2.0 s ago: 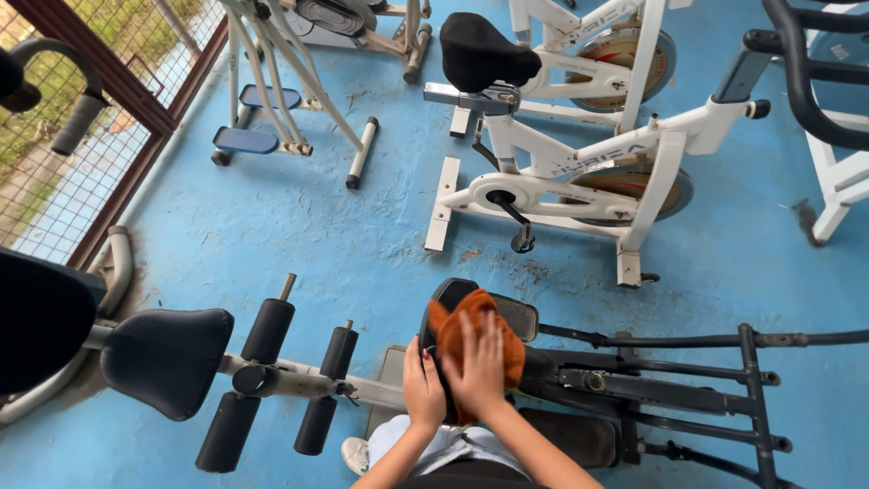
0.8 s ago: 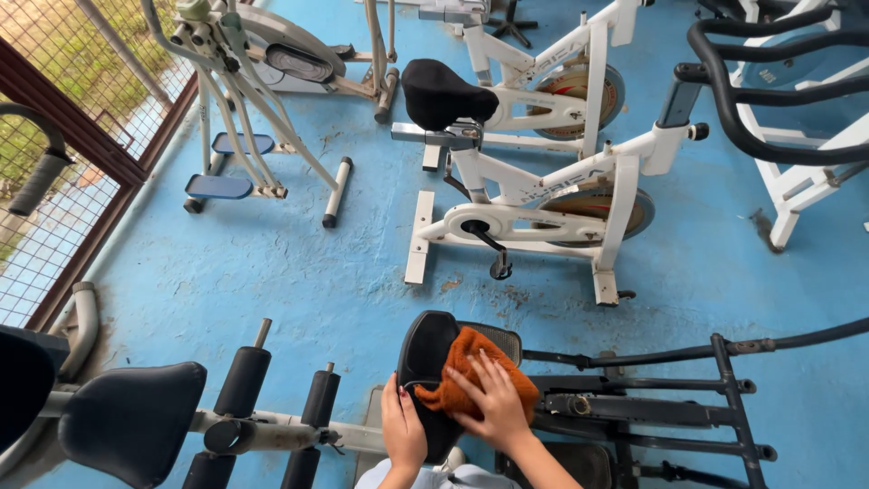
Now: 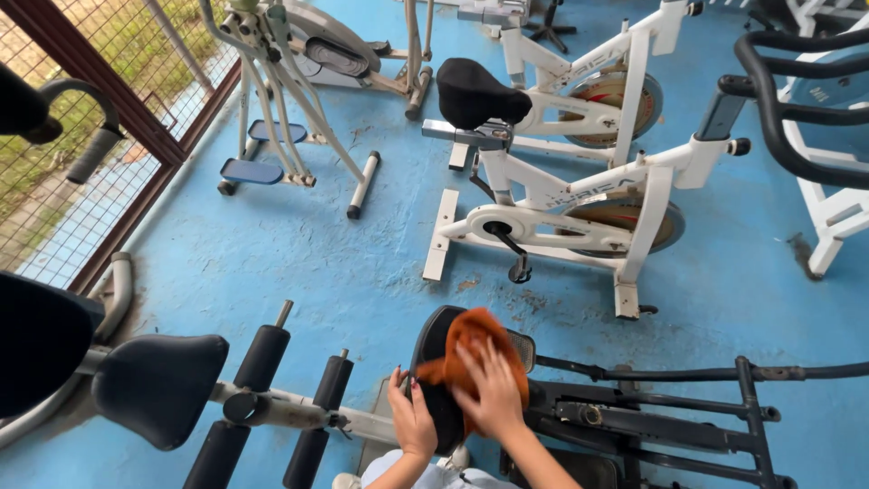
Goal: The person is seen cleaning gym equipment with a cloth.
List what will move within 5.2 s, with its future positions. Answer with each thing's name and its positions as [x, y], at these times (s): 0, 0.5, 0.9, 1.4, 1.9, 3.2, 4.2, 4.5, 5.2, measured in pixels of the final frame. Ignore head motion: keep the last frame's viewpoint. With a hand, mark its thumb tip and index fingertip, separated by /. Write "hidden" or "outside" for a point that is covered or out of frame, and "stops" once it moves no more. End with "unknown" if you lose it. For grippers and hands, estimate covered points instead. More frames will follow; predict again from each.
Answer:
orange cleaning cloth: [477, 361] [450, 371] [456, 338] [457, 344] [503, 385] [478, 384] [476, 365] [477, 383] [472, 375]
left hand: [412, 386]/[397, 369] [415, 386]/[389, 368] [419, 378]/[408, 364] [421, 379]/[412, 365] [417, 380]/[408, 366] [415, 385]/[409, 370] [414, 384]/[407, 371] [413, 383]/[407, 368] [416, 378]/[419, 362]
right hand: [452, 389]/[458, 347] [433, 412]/[419, 377] [412, 349]/[408, 327] [452, 306]/[456, 295] [500, 337]/[508, 359] [472, 421]/[470, 381] [447, 374]/[461, 340] [461, 437]/[457, 392] [447, 417]/[450, 375]

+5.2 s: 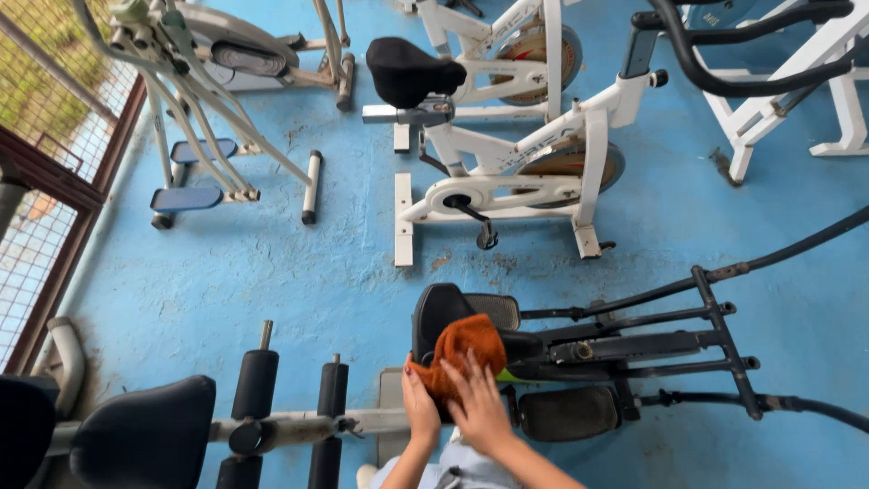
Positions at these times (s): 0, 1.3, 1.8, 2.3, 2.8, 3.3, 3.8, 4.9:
orange cleaning cloth: [463, 356] [513, 358] [518, 382] [516, 355] [492, 298] [473, 240] [582, 173] [809, 144]
left hand: [409, 372]/[409, 356] outside outside [365, 372]/[344, 369] [392, 282]/[385, 282] [399, 221]/[396, 223] [440, 239]/[433, 245] [651, 121]/[656, 128]
right hand: [448, 401]/[443, 361] [488, 382]/[500, 350] [484, 369]/[502, 338] [476, 318]/[491, 316] [480, 274]/[487, 288] [505, 241]/[486, 256] [610, 174]/[609, 176] [825, 135]/[861, 126]

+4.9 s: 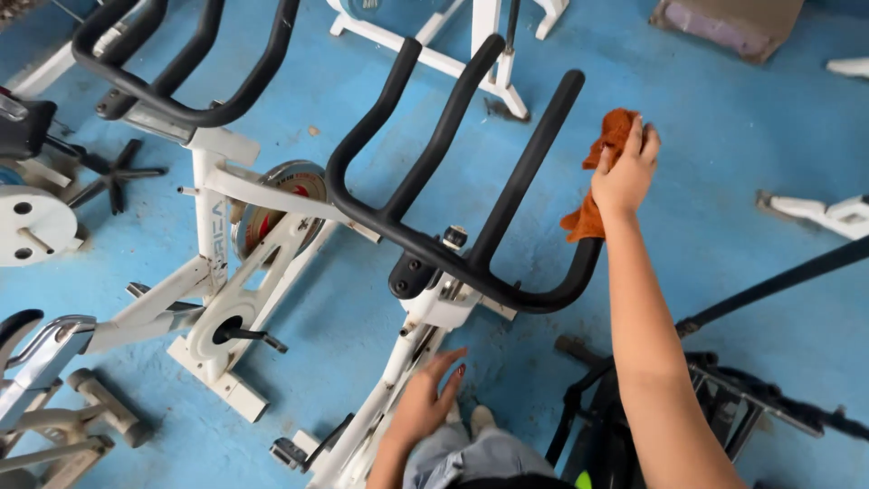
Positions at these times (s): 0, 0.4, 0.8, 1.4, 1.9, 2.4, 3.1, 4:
orange cleaning cloth: [604, 170] [587, 263] [637, 160] [669, 164] [685, 13] [550, 214] [570, 167] [549, 208]
left hand: [461, 369]/[467, 349] [435, 261]/[443, 240] [475, 242]/[454, 211] [499, 252]/[482, 216] [504, 267]/[484, 229] [497, 265]/[477, 227] stops
right hand: [609, 148]/[637, 118] [574, 255]/[595, 224] [634, 114]/[637, 111] [656, 162]/[684, 128] [694, 46]/[698, 15] [537, 257]/[508, 242] [524, 213]/[526, 210] [526, 242]/[511, 235]

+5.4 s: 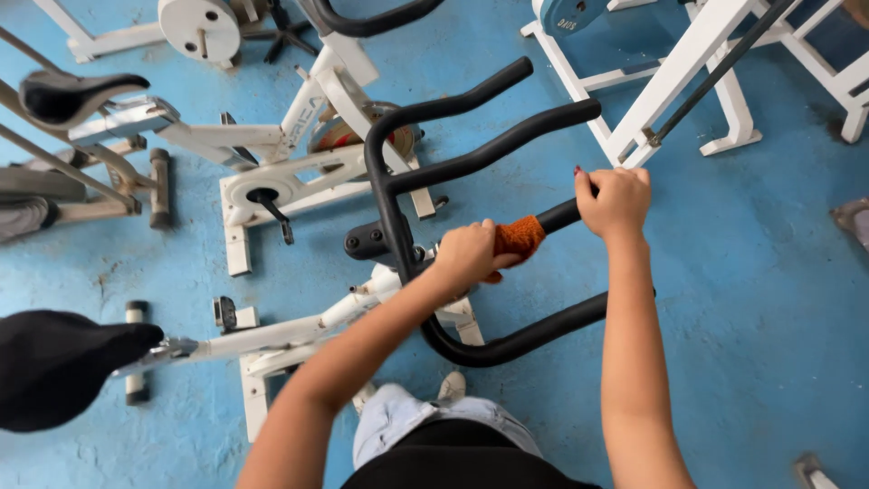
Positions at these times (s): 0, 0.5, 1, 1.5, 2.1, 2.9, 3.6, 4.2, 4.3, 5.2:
orange cleaning cloth: [513, 242] [474, 249] [441, 254] [424, 215] [415, 212] [408, 221] [477, 177] [426, 192] [427, 191] [589, 142]
left hand: [521, 261]/[485, 242] [441, 284]/[456, 244] [448, 305]/[422, 252] [426, 260]/[397, 212] [422, 218]/[379, 184] [431, 243]/[384, 206] [472, 184]/[466, 160] [425, 204]/[419, 177] [418, 208]/[414, 181] [577, 137]/[585, 116]
right hand: [577, 171]/[587, 193] [593, 165]/[605, 196] [591, 163]/[600, 194] [589, 165]/[599, 196] [589, 165]/[591, 195] [585, 171]/[587, 201] [585, 182]/[587, 206] [588, 182]/[592, 207] [591, 181]/[593, 207] [600, 177]/[586, 212]

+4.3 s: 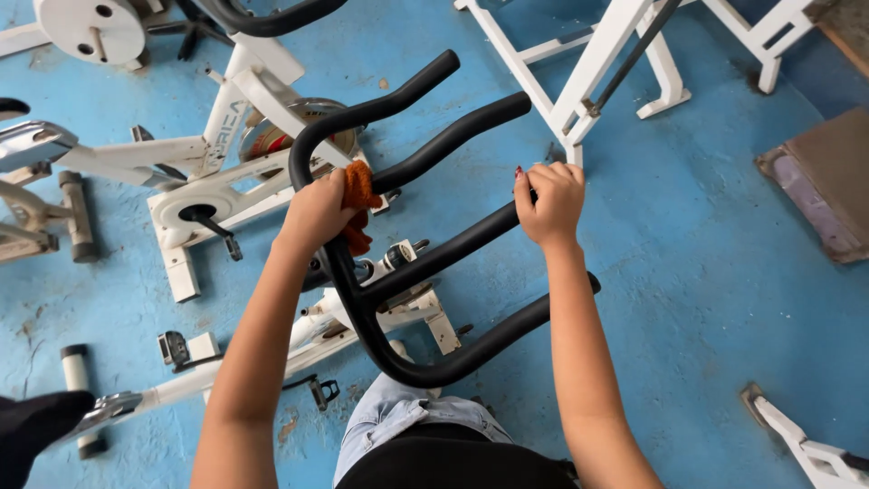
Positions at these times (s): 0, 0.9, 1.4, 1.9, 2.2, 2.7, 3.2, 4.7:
orange cleaning cloth: [357, 198] [517, 129] [517, 129] [424, 179] [383, 210] [265, 205] [265, 164] [265, 152]
left hand: [350, 218]/[341, 189] [506, 124]/[510, 103] [522, 130]/[507, 108] [424, 195]/[412, 162] [373, 235]/[366, 199] [283, 226]/[265, 172] [318, 287]/[258, 246] [299, 295]/[265, 254]
right hand: [519, 174]/[524, 200] [527, 170]/[519, 206] [529, 169]/[514, 201] [520, 178]/[512, 209] [515, 188]/[507, 220] [331, 179]/[317, 168] [278, 157]/[262, 119] [242, 169]/[246, 158]

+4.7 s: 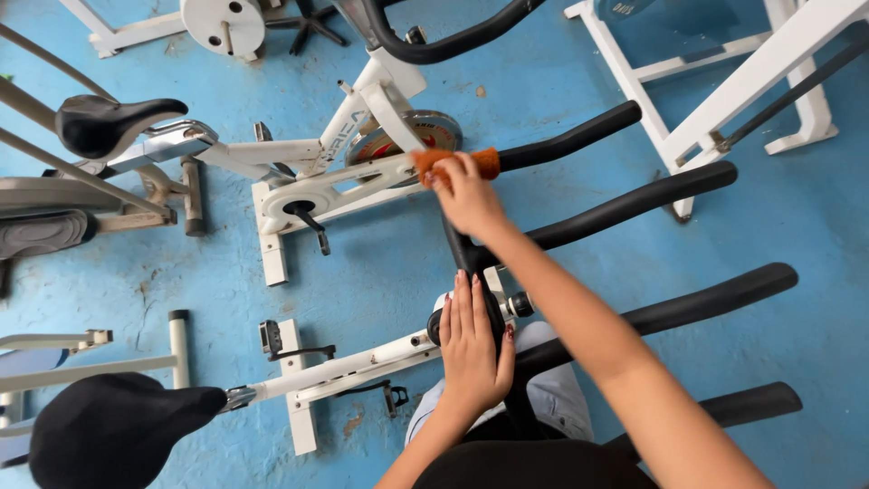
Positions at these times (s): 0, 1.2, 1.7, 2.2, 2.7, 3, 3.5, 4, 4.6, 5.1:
orange cleaning cloth: [459, 166] [449, 233] [509, 312] [492, 313] [498, 297] [496, 318] [497, 305] [488, 303] [483, 294] [483, 281]
left hand: [507, 329]/[476, 281] [480, 344]/[441, 306] [512, 348]/[489, 283] [467, 336]/[474, 311] [487, 275]/[465, 286] [493, 328]/[473, 287] [487, 290]/[468, 268] [474, 281]/[462, 293] [484, 304]/[463, 276] [470, 273]/[458, 284]
right hand: [437, 182]/[436, 169] [441, 272]/[440, 257] [514, 359]/[489, 308] [591, 230]/[581, 215] [557, 223]/[553, 206] [553, 228]/[553, 211] [548, 229]/[553, 207] [550, 233]/[554, 210] [552, 234]/[557, 208] [548, 230]/[559, 206]

